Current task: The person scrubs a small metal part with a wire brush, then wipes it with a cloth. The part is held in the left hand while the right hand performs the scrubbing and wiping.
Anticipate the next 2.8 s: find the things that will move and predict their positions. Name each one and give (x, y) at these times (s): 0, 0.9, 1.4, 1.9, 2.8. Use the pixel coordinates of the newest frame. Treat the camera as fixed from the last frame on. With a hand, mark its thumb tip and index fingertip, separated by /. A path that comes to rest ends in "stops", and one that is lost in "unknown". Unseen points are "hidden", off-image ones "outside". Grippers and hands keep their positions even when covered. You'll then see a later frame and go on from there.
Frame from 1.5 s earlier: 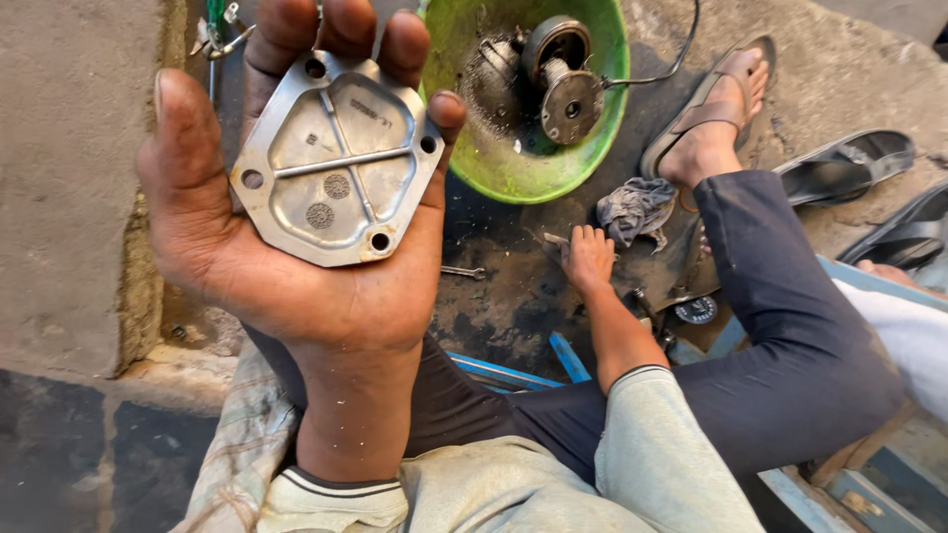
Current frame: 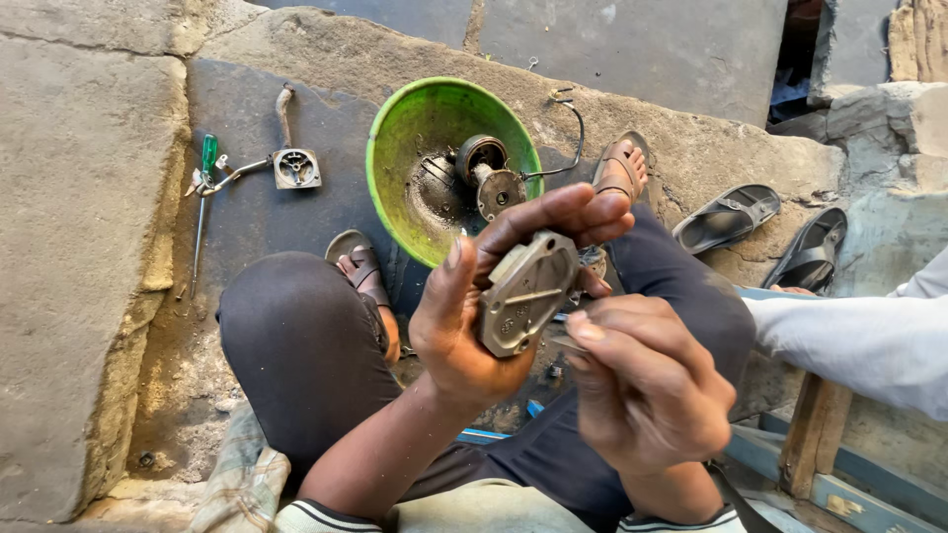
ribbed metal cover plate: (527, 292) (539, 305) (539, 304) (545, 305) (551, 306)
small thin metal scraper blade: (569, 345) (530, 317) (502, 335) (513, 330) (530, 307)
left hand: (448, 241)/(578, 212) (487, 233)/(603, 239) (491, 238)/(595, 249) (504, 241)/(600, 257) (511, 241)/(609, 249)
right hand: (571, 337)/(595, 324) (527, 329)/(547, 316) (517, 346)/(534, 330) (523, 342)/(541, 330) (532, 321)/(549, 314)

